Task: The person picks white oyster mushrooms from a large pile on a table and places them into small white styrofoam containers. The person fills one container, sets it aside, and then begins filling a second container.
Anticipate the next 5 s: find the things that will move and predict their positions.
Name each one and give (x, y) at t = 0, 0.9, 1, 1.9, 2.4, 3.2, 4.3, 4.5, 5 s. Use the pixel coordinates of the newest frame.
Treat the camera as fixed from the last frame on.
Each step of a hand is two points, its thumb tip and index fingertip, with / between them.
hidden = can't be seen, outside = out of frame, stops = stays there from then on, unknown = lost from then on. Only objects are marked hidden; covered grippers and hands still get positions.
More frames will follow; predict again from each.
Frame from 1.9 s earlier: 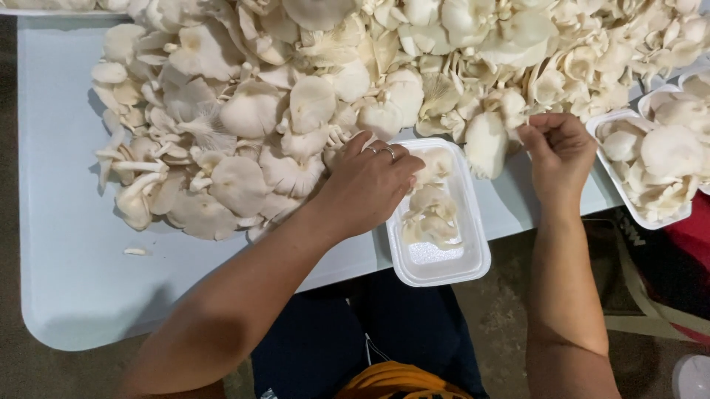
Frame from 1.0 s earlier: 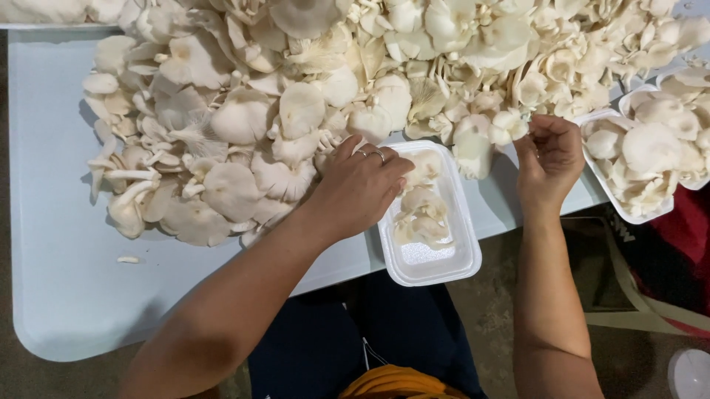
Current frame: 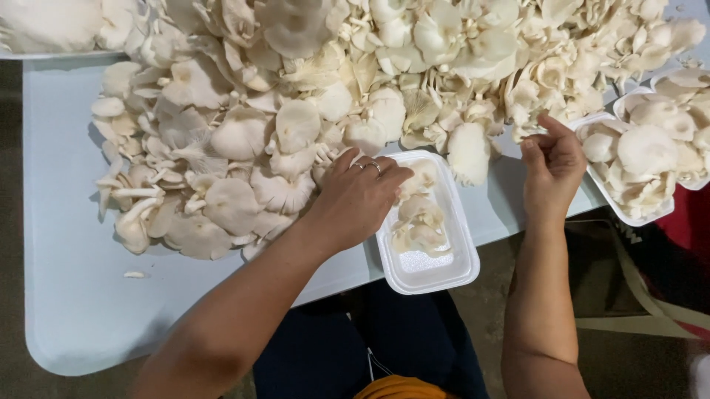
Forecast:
small ruffled oyster mushroom: (525, 124) (515, 129) (536, 129) (416, 250) (404, 247) stops
small white mushroom piece: hidden hidden hidden hidden (549, 108) (459, 191) hidden hidden hidden
tiny round mushroom cap: hidden hidden hidden hidden hidden hidden hidden (491, 154) (529, 151)
left hand: (391, 192)/(406, 175) (396, 191)/(405, 175) (389, 194)/(407, 178) (425, 212)/(412, 177) (418, 205)/(410, 177) (425, 203)/(431, 165) (420, 215)/(433, 202) (417, 210)/(432, 197) (416, 210)/(426, 196)
right hand: (529, 140)/(540, 119) (518, 143)/(522, 142) (532, 141)/(539, 146) (415, 280)/(417, 249) (540, 105)/(540, 95) (474, 193)/(471, 178) (494, 160)/(493, 141) (484, 166)/(483, 144) (545, 146)/(547, 132)

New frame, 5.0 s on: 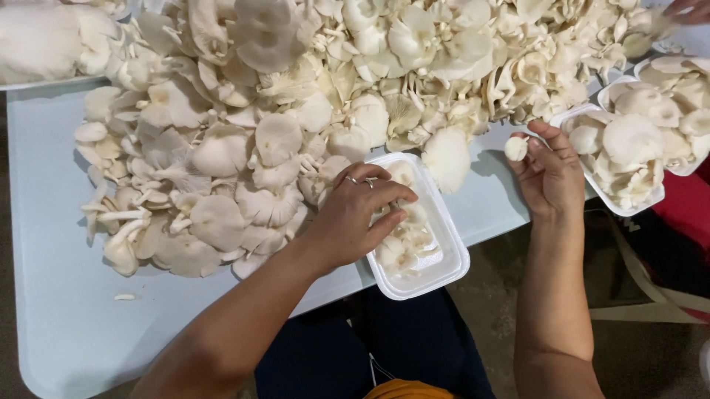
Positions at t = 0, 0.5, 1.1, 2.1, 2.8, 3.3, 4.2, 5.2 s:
tiny round mushroom cap: (516, 147) (494, 192) (423, 239) hidden hidden hidden hidden hidden
medium dimpled oyster mushroom: hidden hidden hidden (558, 83) (477, 164) (454, 180) (410, 209) hidden
left hand: (403, 215)/(413, 200) (402, 212)/(414, 198) (401, 215)/(410, 200) (397, 203)/(405, 190) (411, 208)/(435, 175) (398, 202)/(430, 191) (408, 211)/(412, 171) (404, 209)/(402, 182)
right hand: (531, 141)/(532, 128) (520, 170)/(507, 175) (431, 245)/(422, 242) (544, 112)/(545, 108) (473, 184)/(470, 178) (464, 192)/(448, 182) (420, 210)/(413, 203) (477, 127)/(467, 119)

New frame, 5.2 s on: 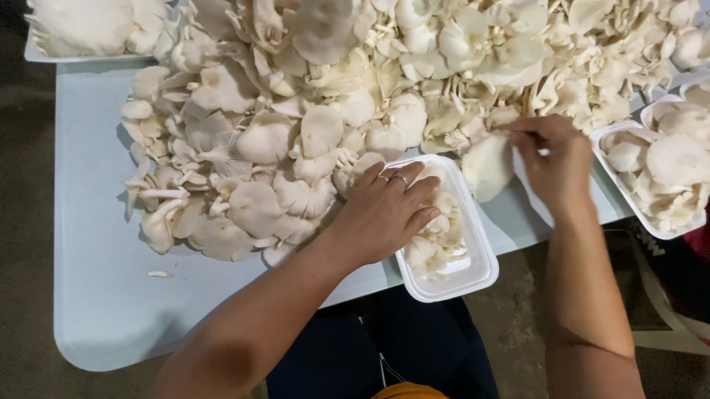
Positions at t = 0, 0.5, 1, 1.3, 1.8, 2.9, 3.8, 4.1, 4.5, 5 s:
flat thin-stemmed oyster mushroom: (505, 124) (529, 147) (527, 158) (490, 181) (480, 216) (444, 251) stops
small stemmed oyster mushroom: hidden hidden hidden hidden hidden hidden hidden hidden (504, 109) (498, 138)
left hand: (436, 211)/(435, 184) (434, 209)/(430, 185) (433, 209)/(431, 186) (421, 198)/(425, 176) (420, 198)/(424, 176) (455, 240)/(456, 196) (430, 199)/(427, 174) (428, 200)/(426, 177) (425, 198)/(425, 176) (419, 193)/(419, 174)
right hand: (515, 134)/(506, 125) (551, 125)/(550, 118) (556, 135)/(557, 140) (526, 175)/(531, 164) (522, 209)/(516, 209) (491, 160)/(491, 151) (474, 186)/(469, 174) (477, 200)/(480, 205) (522, 116)/(516, 105) (506, 141)/(510, 127)

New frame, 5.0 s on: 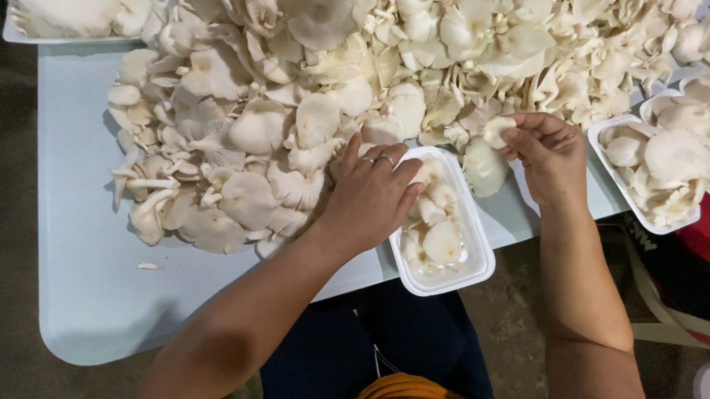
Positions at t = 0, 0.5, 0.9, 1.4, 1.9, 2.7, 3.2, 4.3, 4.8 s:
small stemmed oyster mushroom: (498, 131) (426, 202) (410, 213) stops
small curved mushroom cap: hidden hidden hidden (504, 120) (518, 126) (471, 156) (436, 183) (407, 182) (420, 182)
left hand: (417, 186)/(418, 166) (392, 180)/(405, 168) (388, 182)/(398, 177) (382, 185)/(400, 177) (381, 183)/(401, 176) (430, 184)/(426, 154) (418, 178)/(429, 156) (382, 178)/(388, 181) (392, 173)/(398, 165)
right hand: (506, 133)/(511, 120) (428, 201)/(424, 176) (408, 216)/(397, 201) (508, 122)/(504, 106) (526, 122)/(525, 109) (465, 157)/(479, 127) (442, 185)/(446, 163) (419, 184)/(414, 173) (598, 10)/(581, 13)

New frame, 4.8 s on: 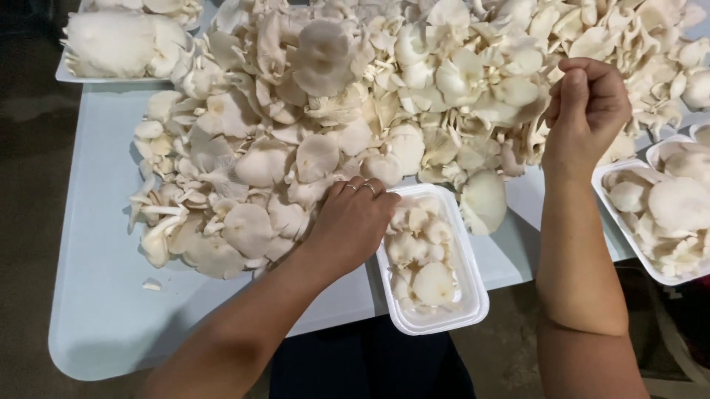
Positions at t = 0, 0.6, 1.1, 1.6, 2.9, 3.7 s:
broad cream oyster mushroom: hidden hidden hidden (447, 151) (420, 216) (417, 228)
left hand: (386, 210)/(393, 201) (385, 209)/(383, 216) (381, 213)/(389, 210) (388, 212)/(386, 211) (383, 213)/(388, 208) (406, 211)/(394, 214)
right hand: (579, 69)/(564, 70) (471, 136)/(449, 131) (450, 151)/(430, 138) (461, 145)/(464, 128) (419, 203)/(410, 190) (411, 190)/(407, 192)

